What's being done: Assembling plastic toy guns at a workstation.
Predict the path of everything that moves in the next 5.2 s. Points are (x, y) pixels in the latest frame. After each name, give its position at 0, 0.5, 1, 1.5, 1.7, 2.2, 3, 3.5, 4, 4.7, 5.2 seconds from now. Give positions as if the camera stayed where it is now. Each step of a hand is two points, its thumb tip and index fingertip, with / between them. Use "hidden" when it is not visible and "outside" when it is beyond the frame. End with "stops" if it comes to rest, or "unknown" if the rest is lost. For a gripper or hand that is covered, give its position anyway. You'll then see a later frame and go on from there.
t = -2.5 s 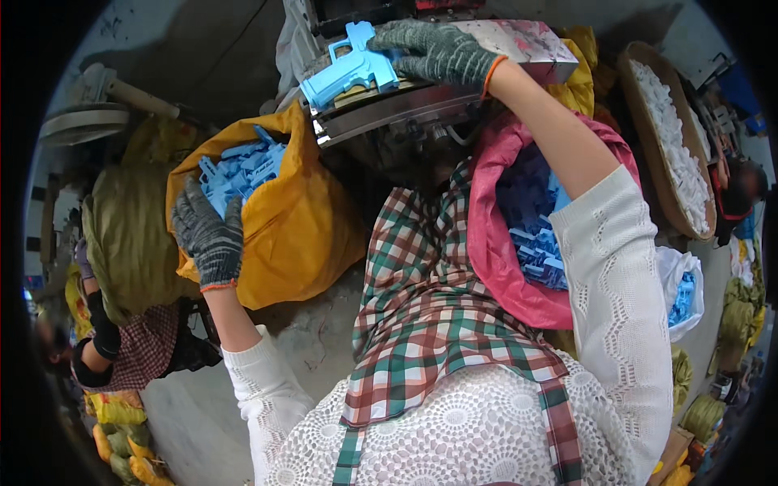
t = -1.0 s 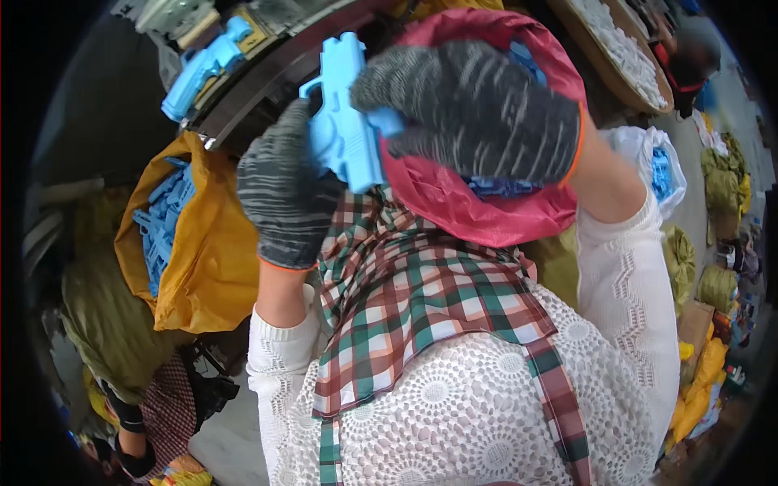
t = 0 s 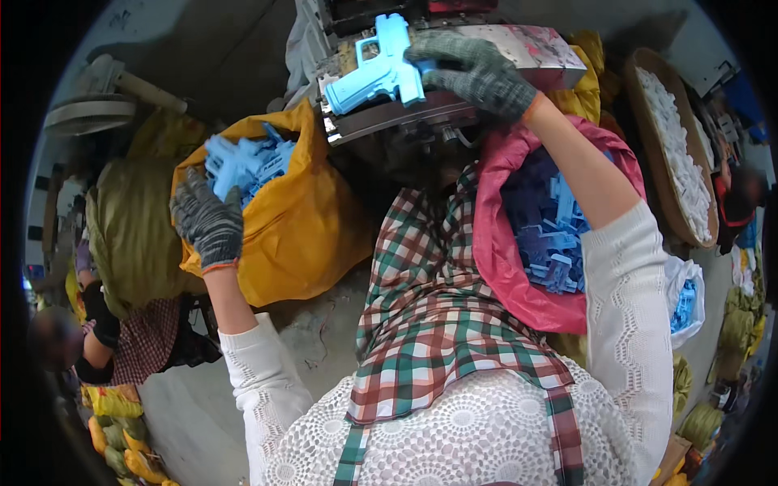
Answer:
light blue toy gun shell: hidden hidden (542, 195) (460, 195) (476, 149) (490, 117) (377, 71) (377, 71) (377, 71) (375, 68) (254, 131)
light blue toy gun shell: hidden hidden hidden hidden hidden hidden hidden hidden (459, 194) (490, 148) (404, 77)
left hand: (234, 184)/(194, 165) (348, 228)/(339, 187) (423, 246)/(423, 198) (443, 206)/(448, 162) (427, 169)/(429, 124) (354, 86)/(345, 52) (286, 201)/(266, 171) (361, 213)/(358, 185) (450, 248)/(458, 219) (363, 85)/(335, 45) (262, 167)/(227, 142)
right hand: (429, 81)/(413, 55) (527, 217)/(527, 210) (568, 191)/(550, 156) (506, 215)/(495, 174) (512, 182)/(507, 138) (526, 161)/(528, 106) (492, 132)/(478, 116) (552, 229)/(550, 227) (524, 191)/(512, 152) (538, 182)/(540, 131) (445, 98)/(432, 58)

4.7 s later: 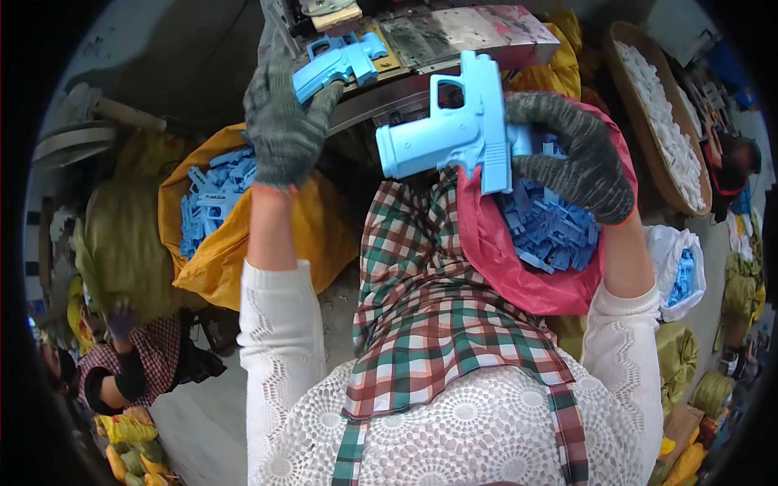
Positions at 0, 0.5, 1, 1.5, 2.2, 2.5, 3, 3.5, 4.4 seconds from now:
light blue toy gun shell: (340, 64) (227, 142) hidden hidden hidden hidden hidden hidden hidden
light blue toy gun shell: (462, 131) (368, 69) (332, 66) (332, 66) (332, 66) (337, 66) (320, 97) hidden hidden
light blue toy gun shell: hidden hidden hidden (524, 192) (452, 142) (455, 129) (404, 75) (335, 66) (335, 66)
left hand: (330, 83)/(297, 46) (239, 177)/(202, 156) (295, 208)/(275, 172) (400, 231)/(402, 182) (388, 175)/(381, 129) (323, 84)/(279, 48) (303, 139)/(280, 108) (253, 206)/(223, 182) (415, 214)/(418, 196)
right hand: (517, 162)/(514, 109) (414, 86)/(396, 47) (511, 159)/(499, 134) (548, 181)/(536, 166) (499, 177)/(493, 129) (505, 160)/(499, 111) (447, 100)/(432, 53) (459, 130)/(441, 115) (466, 262)/(439, 242)

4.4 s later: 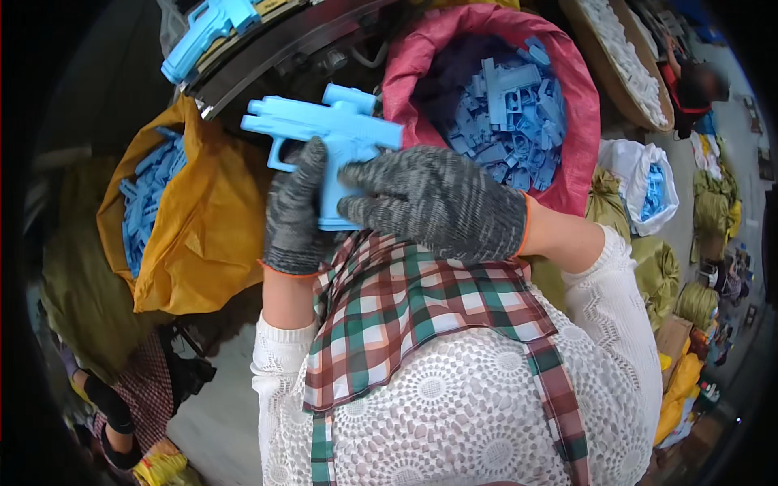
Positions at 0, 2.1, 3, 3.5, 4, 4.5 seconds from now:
light blue toy gun shell: (337, 140) (206, 29) (206, 29) (206, 29) (206, 29) (195, 48)
light blue toy gun shell: hidden hidden (384, 124) (394, 177) (480, 120) outside
light blue toy gun shell: hidden hidden hidden (344, 107) (401, 175) (410, 170)
left hand: (332, 165)/(335, 142) (208, 193)/(175, 164) (366, 179)/(350, 122) (355, 110)/(377, 110) (305, 70)/(261, 47) (199, 87)/(163, 64)
right hand: (401, 208)/(363, 192) (485, 99)/(469, 69) (438, 132)/(432, 97) (453, 161)/(428, 143) (530, 158)/(525, 102) outside

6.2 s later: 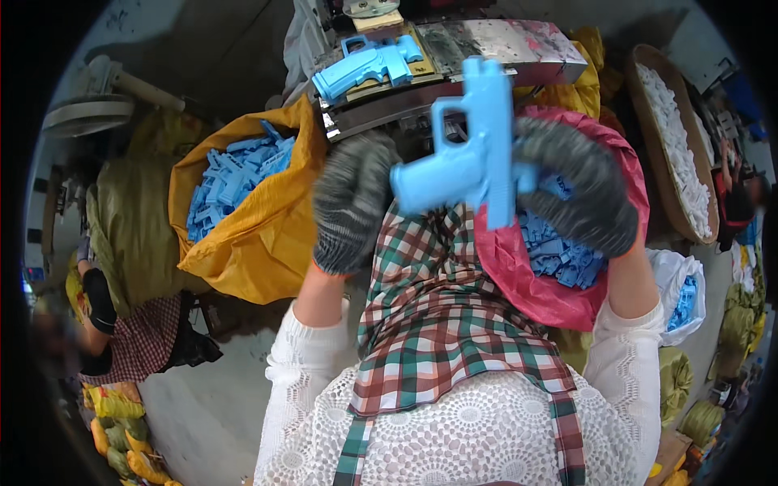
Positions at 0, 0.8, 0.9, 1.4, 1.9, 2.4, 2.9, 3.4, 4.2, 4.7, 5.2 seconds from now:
light blue toy gun shell: (371, 64) (230, 166) hidden hidden hidden hidden hidden hidden hidden hidden hidden
light blue toy gun shell: (474, 156) (377, 65) (377, 62) (380, 62) (380, 62) (380, 62) (380, 62) (315, 89) hidden hidden hidden
light blue toy gun shell: hidden hidden hidden hidden (534, 190) (424, 224) (481, 175) (417, 81) (377, 64) stops
light blue toy gun shell: hidden hidden hidden hidden hidden hidden hidden hidden hidden (532, 173) (488, 153)
left hand: (391, 164)/(389, 150) (233, 189)/(204, 168) (234, 205)/(205, 181) (341, 231)/(341, 193) (407, 248)/(410, 219) (389, 177)/(405, 167) (336, 98)/(314, 72) (299, 136)/(272, 104) (344, 228)/(348, 190) (451, 243)/(448, 180) (436, 186)/(437, 137)
right hand: (527, 197)/(517, 161) (417, 75)/(403, 43) (411, 62)/(398, 35) (546, 192)/(539, 168) (541, 202)/(537, 175) (503, 235)/(494, 181) (514, 215)/(513, 174) (454, 104)/(448, 63) (531, 196)/(536, 177) (560, 162)/(548, 147) (527, 178)/(520, 143)

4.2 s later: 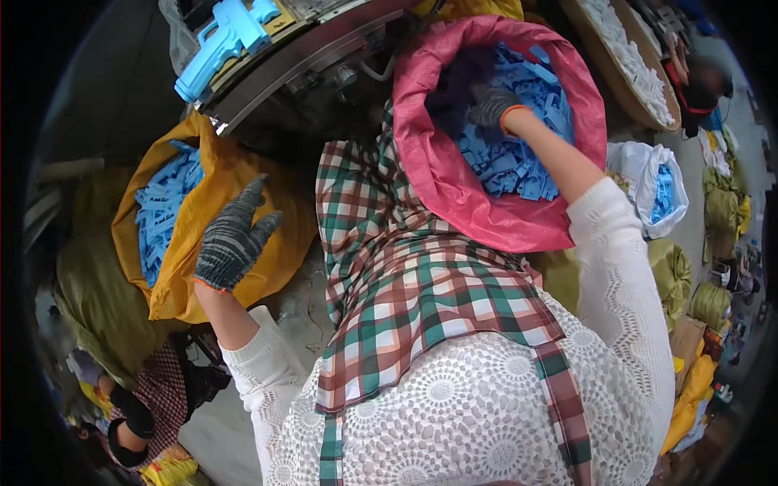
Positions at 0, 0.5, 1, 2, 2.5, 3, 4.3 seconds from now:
light blue toy gun shell: hidden (441, 93) (372, 87) (232, 42) (228, 39) stops
left hand: (270, 220)/(262, 179) (374, 201)/(348, 133) (340, 143)/(317, 91) (157, 238)/(119, 236) (223, 196)/(192, 174) (257, 209)/(228, 177) (228, 71)/(202, 44)
right hand: (467, 117)/(468, 96) (480, 71)/(458, 57) (438, 100)/(413, 61) (282, 21)/(252, 8) (465, 98)/(462, 91) (462, 99)/(458, 91) (403, 63)/(383, 9)

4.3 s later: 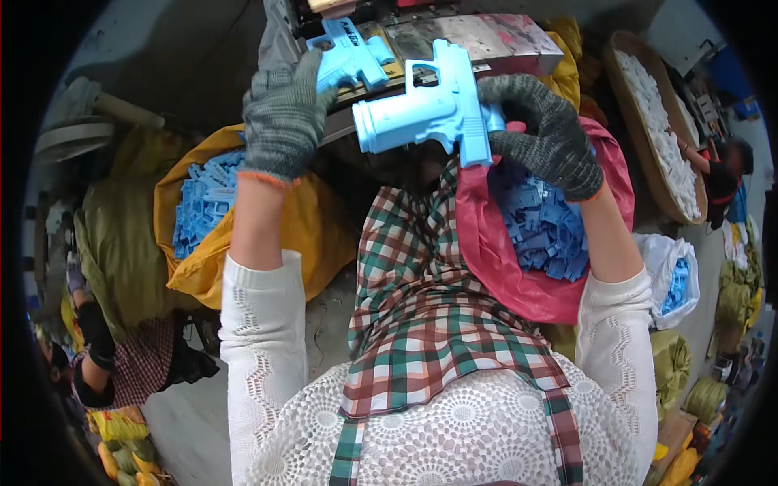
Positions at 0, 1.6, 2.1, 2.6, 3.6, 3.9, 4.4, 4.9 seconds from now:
light blue toy gun shell: (441, 109) (370, 71) (370, 71) (358, 57) hidden hidden hidden hidden
light blue toy gun shell: hidden (512, 183) (413, 220) (465, 137) (350, 69) stops
light blue toy gun shell: hidden hidden hidden hidden hidden hidden (506, 180) (436, 163)
left hand: (335, 92)/(319, 57) (434, 243)/(435, 215) (371, 168)/(380, 156) (328, 91)/(310, 51) (281, 211)/(269, 178) (300, 222)/(291, 191) (450, 245)/(450, 185) (400, 190)/(391, 151)
right hand: (490, 140)/(486, 91) (518, 224)/(513, 180) (458, 236)/(445, 208) (498, 179)/(501, 125) (513, 183)/(505, 176) (495, 188)/(498, 182) (554, 152)/(533, 122) (480, 207)/(469, 147)

